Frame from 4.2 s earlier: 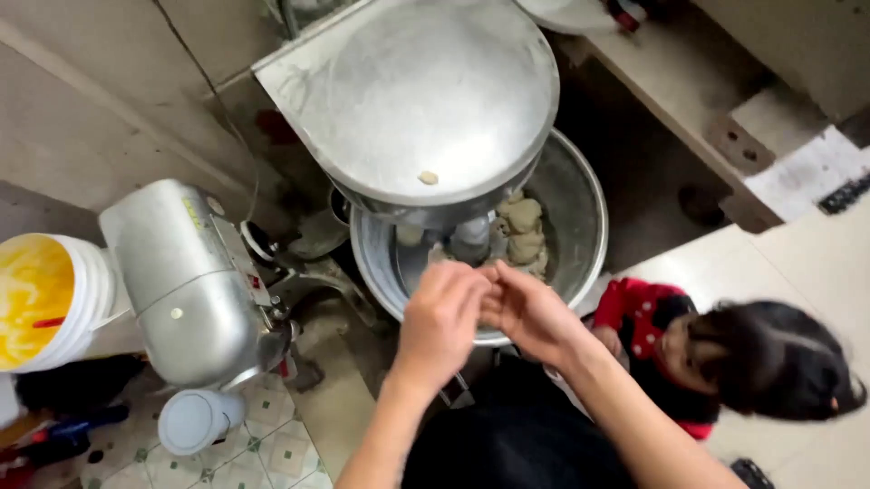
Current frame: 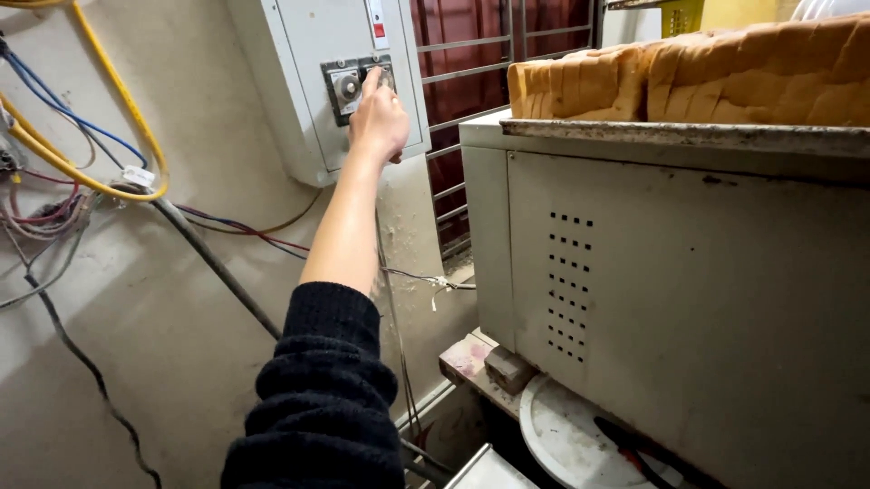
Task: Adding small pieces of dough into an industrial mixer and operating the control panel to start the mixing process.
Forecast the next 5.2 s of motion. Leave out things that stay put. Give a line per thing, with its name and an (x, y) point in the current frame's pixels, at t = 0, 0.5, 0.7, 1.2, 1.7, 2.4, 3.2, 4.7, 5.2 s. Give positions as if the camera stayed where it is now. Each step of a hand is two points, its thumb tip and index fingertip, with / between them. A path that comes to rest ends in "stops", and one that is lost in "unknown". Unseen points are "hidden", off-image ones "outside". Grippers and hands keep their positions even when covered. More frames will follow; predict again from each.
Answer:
left hand: (388, 98)/(398, 117) (429, 157)/(442, 161) (511, 248)/(526, 244) outside outside outside outside outside outside

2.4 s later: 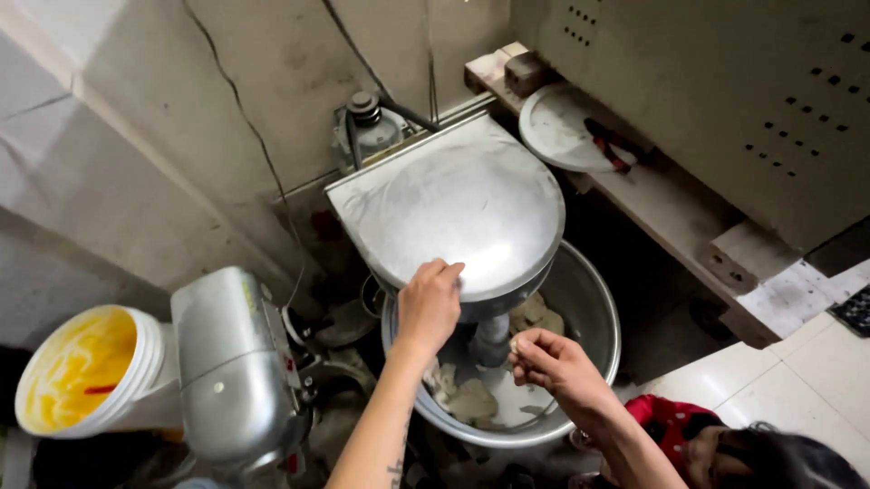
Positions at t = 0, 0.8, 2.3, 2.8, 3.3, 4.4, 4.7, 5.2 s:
left hand: (452, 284)/(460, 265) (509, 345)/(516, 334) (511, 355)/(521, 348) (519, 357)/(524, 352) (513, 354)/(516, 351) (518, 362)/(521, 361) stops
right hand: (519, 342)/(515, 353) (513, 346)/(514, 329) (513, 352)/(508, 348) (518, 351)/(515, 347) (516, 355)/(511, 352) (519, 352)/(515, 353) (519, 354)/(517, 346) (520, 356)/(518, 359)

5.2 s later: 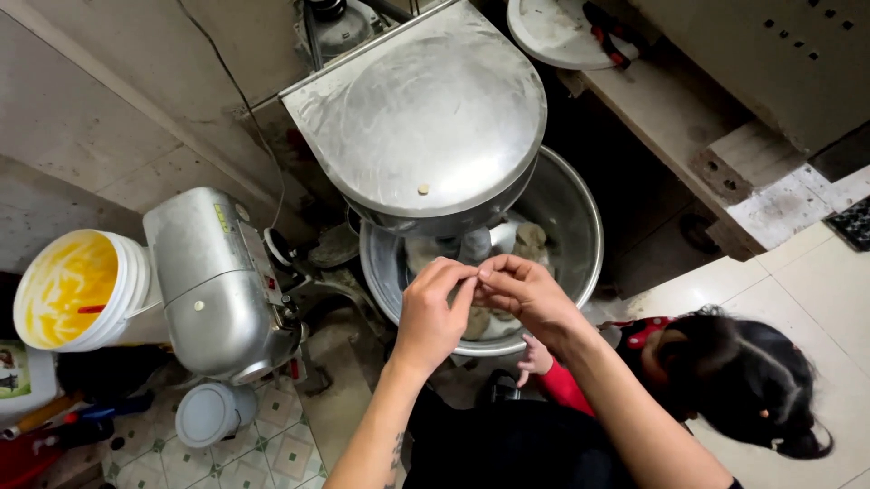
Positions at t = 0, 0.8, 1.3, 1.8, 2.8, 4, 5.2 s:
left hand: (473, 277)/(479, 276) (474, 279)/(478, 281) (472, 280)/(476, 281) (475, 279)/(475, 279) (473, 279)/(477, 280) (472, 277)/(476, 282) (420, 198)/(414, 180)
right hand: (479, 270)/(479, 273) (482, 269)/(479, 269) (479, 273)/(475, 272) (480, 273)/(476, 267) (480, 273)/(477, 274) (483, 272)/(477, 274) (582, 328)/(556, 325)

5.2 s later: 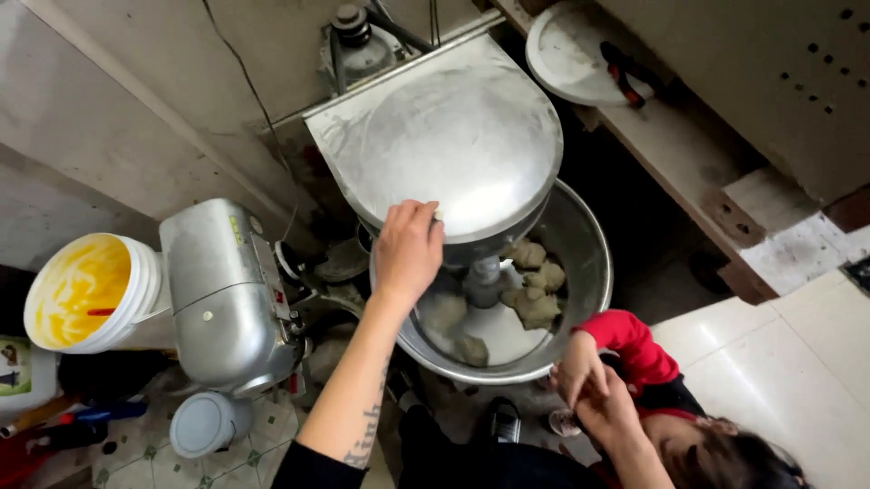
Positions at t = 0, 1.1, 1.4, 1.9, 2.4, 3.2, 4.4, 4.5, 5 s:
tiny round dough piece: (438, 215) hidden hidden (453, 279) (415, 276) (436, 297) (467, 306) (464, 304) (473, 305)
left hand: (439, 223)/(434, 205) (431, 265)/(434, 260) (426, 267)/(432, 257) (452, 278)/(456, 271) (415, 268)/(426, 254) (437, 301)/(442, 291) (463, 306)/(472, 304) (458, 303)/(467, 302) (469, 306)/(475, 308)
right hand: (593, 360)/(566, 356) (642, 366)/(613, 362) (655, 370)/(619, 357) (506, 295)/(492, 289) (468, 241)/(460, 230) (444, 293)/(444, 290) (470, 300)/(465, 297) (473, 301)/(464, 298) (474, 301)/(472, 296)

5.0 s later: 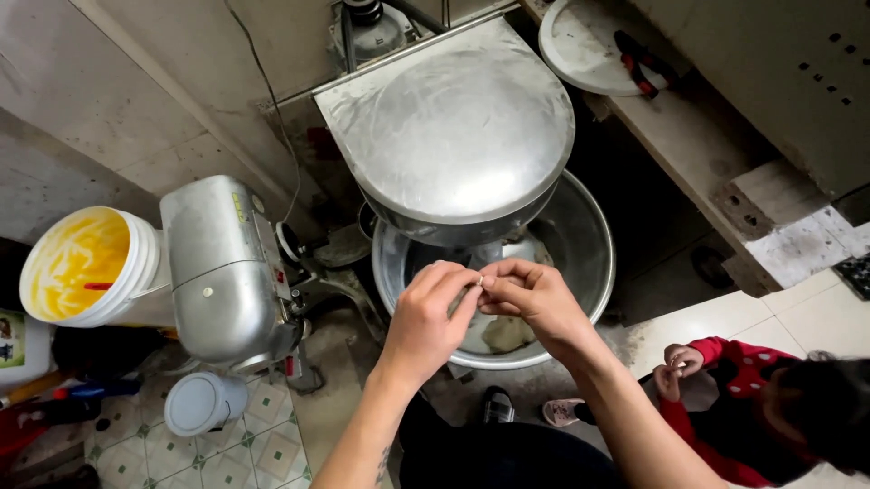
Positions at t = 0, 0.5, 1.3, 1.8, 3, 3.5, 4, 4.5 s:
right hand: (481, 280)/(478, 276) (484, 284)/(482, 274) (492, 283)/(487, 274) (491, 280)/(490, 279) (498, 271)/(492, 277) stops

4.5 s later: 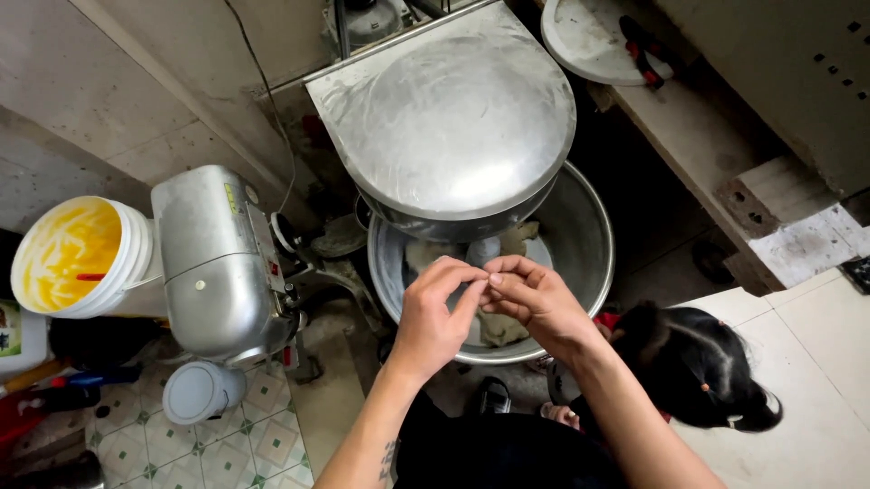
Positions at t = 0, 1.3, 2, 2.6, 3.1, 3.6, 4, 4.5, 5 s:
left hand: (481, 281)/(489, 280) (483, 283)/(488, 280) (479, 285)/(486, 285) (482, 283)/(485, 281) (482, 281)/(485, 281) (481, 283)/(483, 284) (481, 286)/(484, 285) (495, 300)/(489, 282) (424, 272)/(426, 290)
right hand: (492, 275)/(486, 269) (492, 278)/(487, 266) (493, 278)/(482, 273) (493, 278)/(487, 267) (492, 277)/(488, 268) (493, 275)/(486, 269) (492, 278)/(486, 270) (492, 278)/(485, 272) (528, 270)/(520, 275)

